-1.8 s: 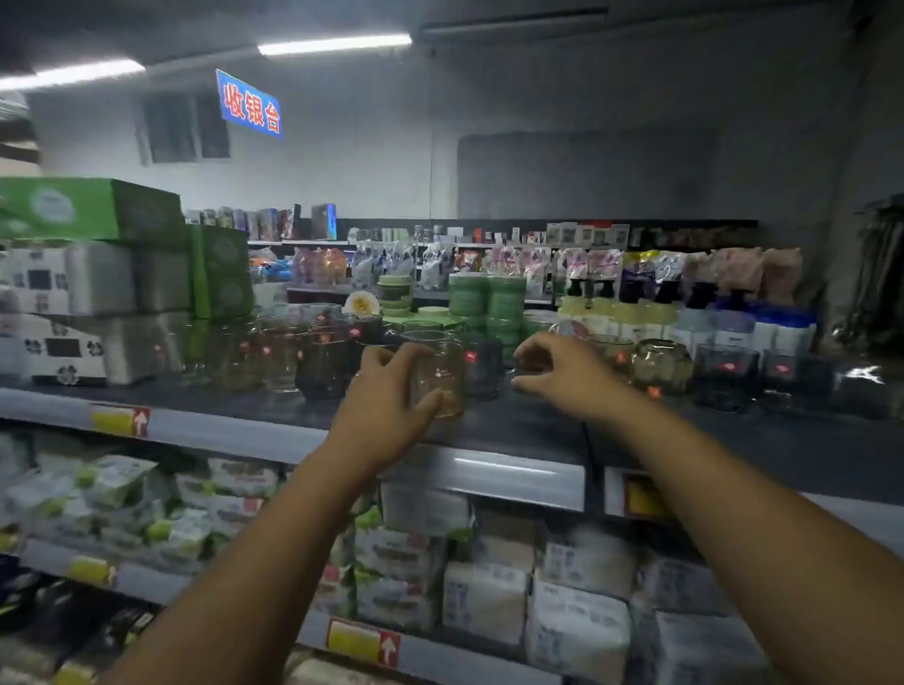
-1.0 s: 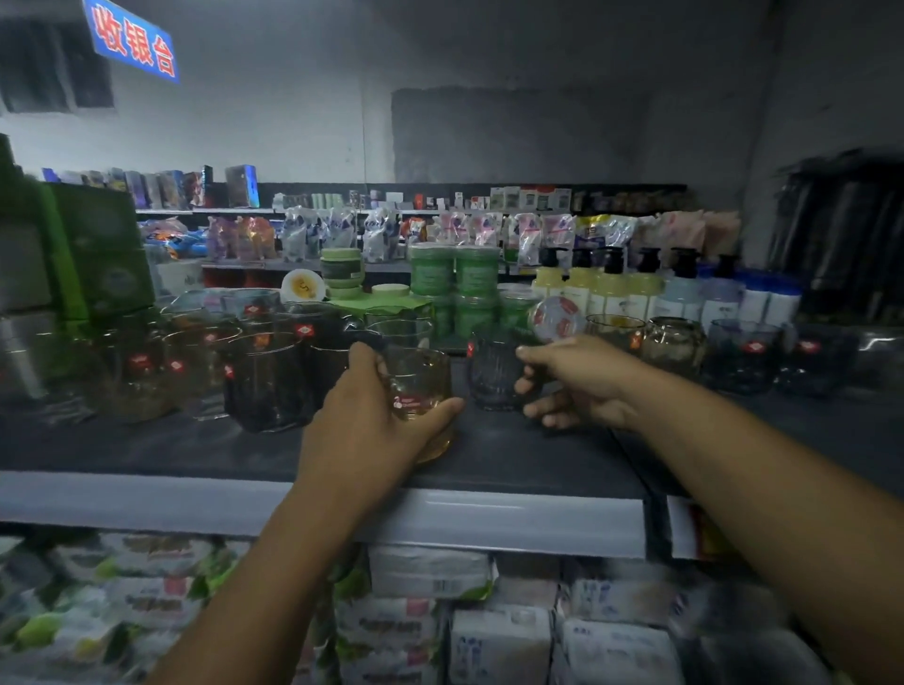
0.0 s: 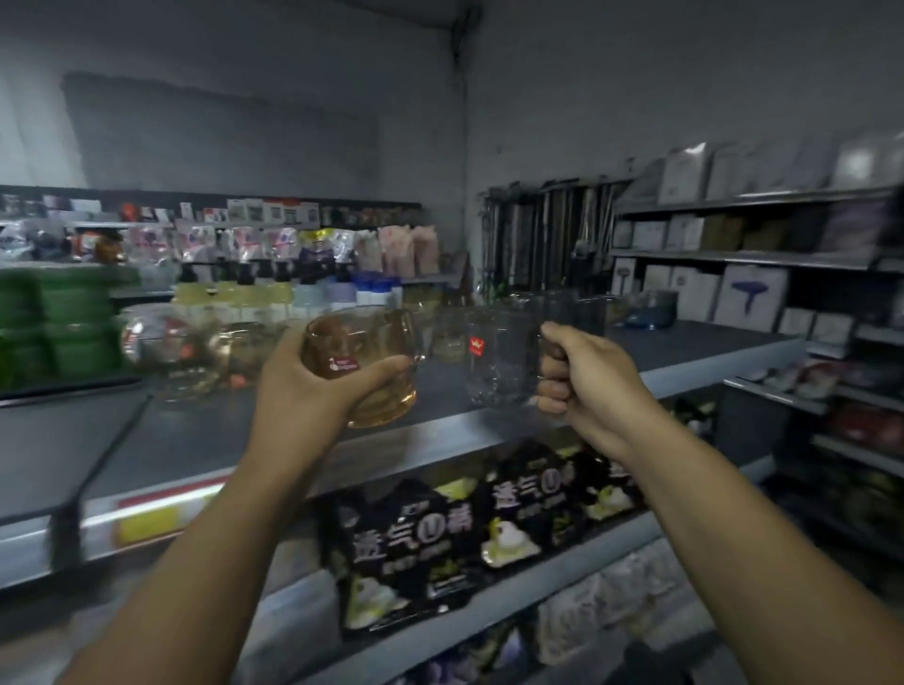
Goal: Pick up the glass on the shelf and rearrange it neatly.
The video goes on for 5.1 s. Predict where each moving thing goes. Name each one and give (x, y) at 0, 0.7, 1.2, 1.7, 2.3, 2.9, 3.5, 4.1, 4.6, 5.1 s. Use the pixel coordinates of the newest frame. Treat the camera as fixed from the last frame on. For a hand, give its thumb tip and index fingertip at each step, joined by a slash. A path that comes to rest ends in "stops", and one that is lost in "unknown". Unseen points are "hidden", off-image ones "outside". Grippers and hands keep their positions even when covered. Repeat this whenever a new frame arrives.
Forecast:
amber glass mug: (363, 367) (635, 316) (651, 315) (649, 320) (632, 321) (626, 321) (622, 321) (618, 319) (618, 319) hidden
gray ribbed glass mug: (503, 356) (725, 319) (720, 303) (716, 311) (723, 308) (715, 307) (716, 307) (728, 302) (760, 302) hidden
left hand: (410, 367)/(359, 324) (681, 308)/(615, 285) (702, 309)/(641, 296) (697, 318)/(639, 304) (657, 329)/(637, 304) (655, 326)/(631, 300) (647, 324)/(629, 300) (662, 316)/(642, 298) (653, 333)/(632, 324) (399, 420)/(373, 397)
right hand: (541, 330)/(562, 355) (746, 305)/(769, 319) (726, 290)/(743, 297) (712, 302)/(732, 305) (697, 301)/(705, 305) (693, 308)/(699, 298) (694, 309)/(698, 298) (708, 303)/(706, 289) (661, 329)/(647, 309) (437, 380)/(420, 342)

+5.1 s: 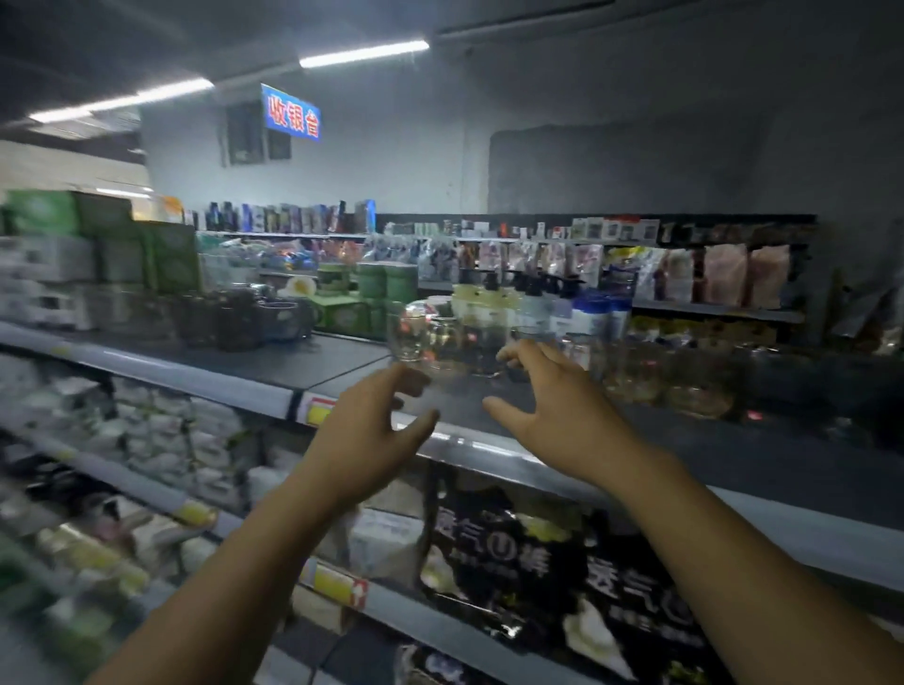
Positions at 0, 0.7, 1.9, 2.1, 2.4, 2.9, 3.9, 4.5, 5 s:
smoky gray glass tumbler: hidden (198, 325) (198, 325) (194, 331) (186, 330) (217, 311) (513, 353) (520, 368) (521, 367)
dark smoky glass mug: hidden (212, 321) (212, 321) (221, 332) (220, 332) (273, 326) (582, 381) (590, 388) (593, 388)
left hand: (439, 414)/(431, 388) (170, 340)/(167, 328) (169, 326)/(169, 296) (175, 339)/(183, 305) (164, 336)/(182, 316) (200, 312)/(215, 293) (524, 367)/(509, 341) (526, 387)/(517, 352) (526, 373)/(510, 355)
right hand: (484, 394)/(496, 356) (189, 325)/(207, 309) (203, 330)/(228, 306) (193, 334)/(258, 297) (196, 336)/(241, 320) (250, 322)/(295, 317) (557, 389)/(576, 369) (558, 391)/(603, 367) (563, 393)/(601, 367)

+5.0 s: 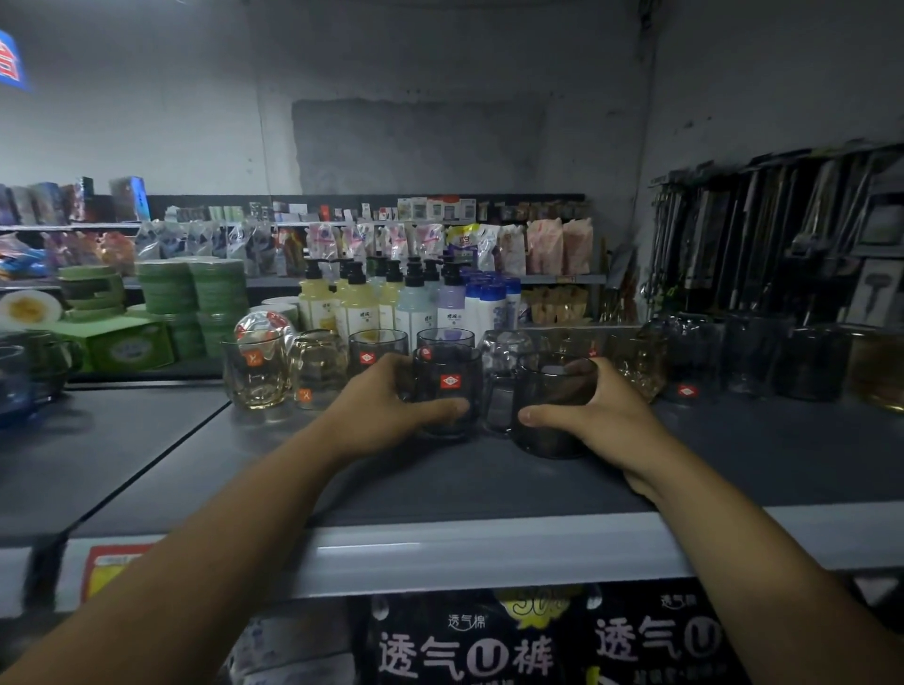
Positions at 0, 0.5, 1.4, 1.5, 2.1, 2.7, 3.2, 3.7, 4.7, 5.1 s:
dark smoky glass mug: (555, 404) (664, 400) outside outside (896, 398) (882, 383) (878, 384) (877, 383) (859, 383) (859, 383)
left hand: (462, 402)/(421, 374) (587, 413)/(565, 370) outside outside (881, 412)/(881, 388) outside/(896, 374) outside/(876, 357) outside/(881, 352) outside/(885, 373) (802, 497)/(726, 428)
right hand: (519, 419)/(553, 374) (627, 400)/(660, 369) outside outside outside outside outside outside outside (848, 472)/(798, 393)

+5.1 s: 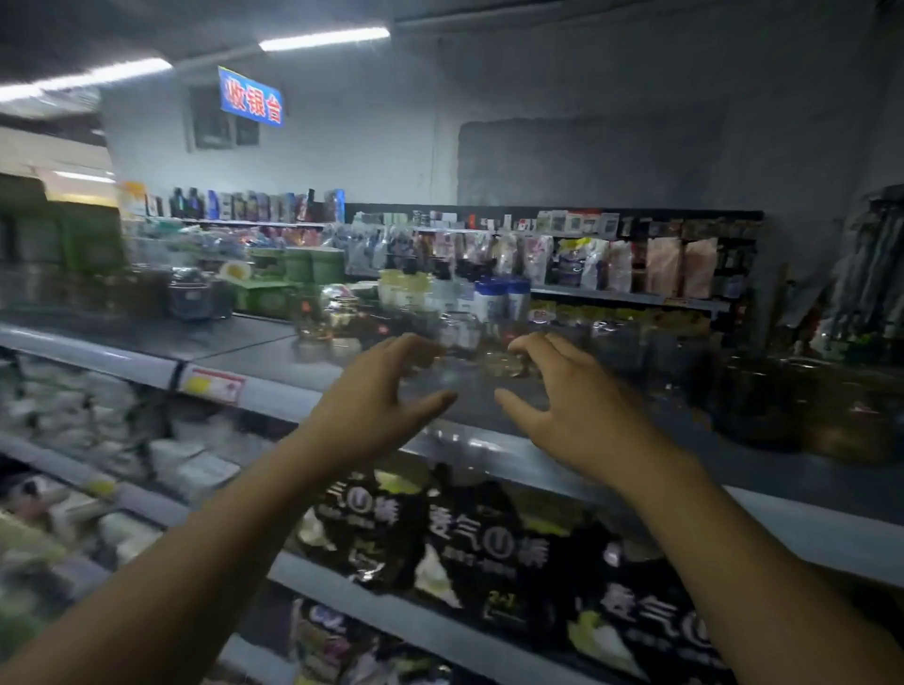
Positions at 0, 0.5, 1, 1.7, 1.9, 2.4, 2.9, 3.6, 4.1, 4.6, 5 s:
amber textured glass tumbler: hidden hidden hidden (74, 298) (74, 298) (48, 300) (64, 300) (200, 308) (322, 326) (356, 337) (366, 339)
clear faceted glass tumbler: hidden hidden hidden (50, 287) (50, 287) (49, 295) (58, 290) (200, 295) (331, 319) (390, 331) (401, 332)
left hand: (459, 393)/(446, 354) (84, 361)/(85, 336) outside (65, 288)/(72, 276) (61, 287)/(52, 290) (22, 298)/(38, 285) (48, 307)/(59, 275) (179, 312)/(202, 280) (311, 339)/(326, 296) (348, 355)/(362, 309) (369, 354)/(374, 310)
right hand: (493, 387)/(505, 345) (139, 351)/(168, 319) (33, 298)/(58, 279) (72, 290)/(91, 287) (65, 290)/(76, 292) (26, 304)/(115, 275) (63, 299)/(108, 290) (231, 311)/(276, 300) (364, 338)/(417, 329) (416, 359)/(454, 343) (417, 362)/(457, 366)

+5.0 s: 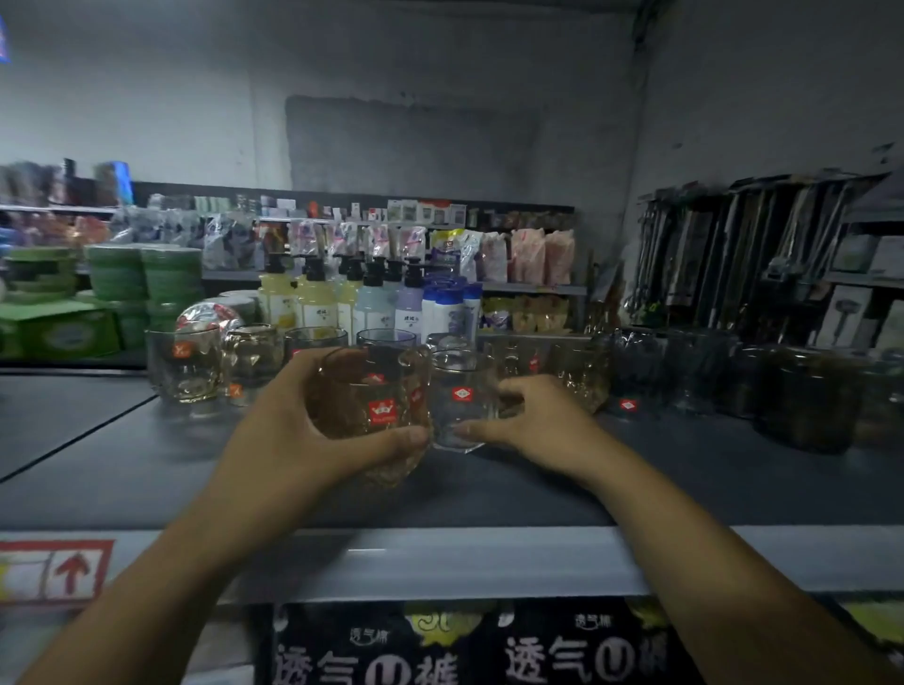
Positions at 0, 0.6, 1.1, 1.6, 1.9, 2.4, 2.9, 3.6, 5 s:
amber textured glass tumbler: (371, 415) (413, 423) (538, 420) (540, 411) (537, 409) (535, 404) stops
clear faceted glass tumbler: (462, 401) (472, 386) (472, 386) (485, 401) (481, 399) (476, 396) (475, 398) (462, 402) hidden
left hand: (422, 456)/(378, 361) (471, 455)/(415, 368) (560, 414)/(555, 393) (492, 391)/(481, 366) (484, 390)/(475, 376) (471, 392)/(476, 372) (472, 397)/(478, 369) (461, 395)/(462, 354) outside
right hand: (444, 432)/(473, 418) (491, 412)/(497, 374) (530, 475)/(539, 409) (518, 439)/(537, 410) (521, 437)/(539, 395) (512, 424)/(543, 392) (513, 427)/(548, 393) (536, 424)/(559, 396) outside

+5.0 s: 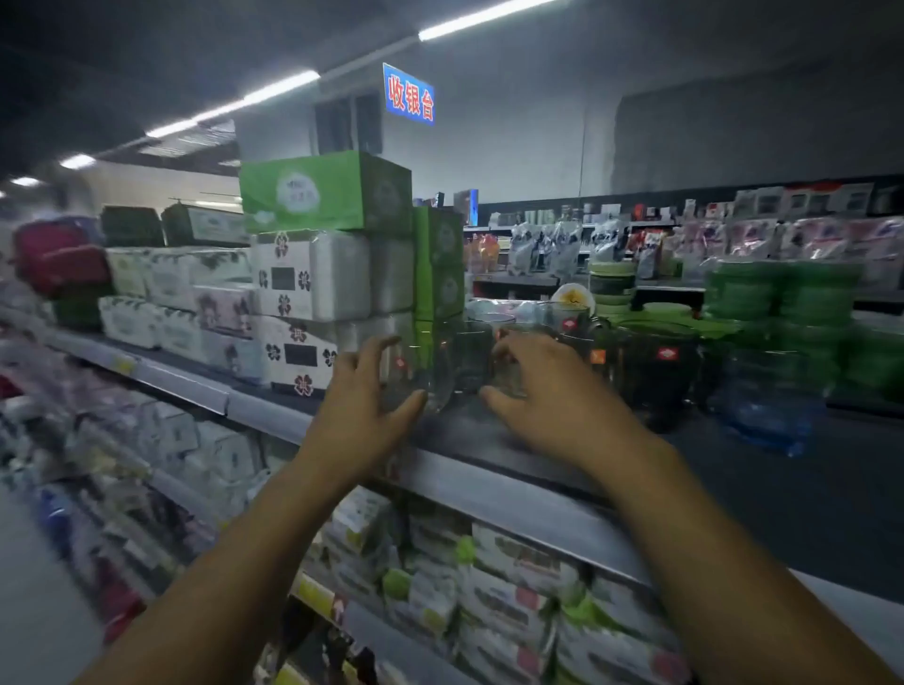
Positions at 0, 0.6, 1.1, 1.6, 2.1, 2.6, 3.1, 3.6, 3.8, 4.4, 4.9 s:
clear faceted glass tumbler: (420, 376) (420, 376) (403, 379) (405, 378) (536, 390) outside outside outside outside outside outside
smoky gray glass tumbler: (472, 359) (472, 359) (492, 384) (505, 390) (725, 416) outside hidden hidden hidden outside outside
left hand: (426, 396)/(404, 341) (423, 384)/(396, 359) (397, 387)/(381, 338) (399, 395)/(382, 327) (554, 424)/(532, 356) outside outside unknown
right hand: (479, 389)/(489, 358) (447, 337)/(458, 350) (438, 376)/(468, 356) (438, 393)/(475, 363) (637, 414)/(697, 397) unknown

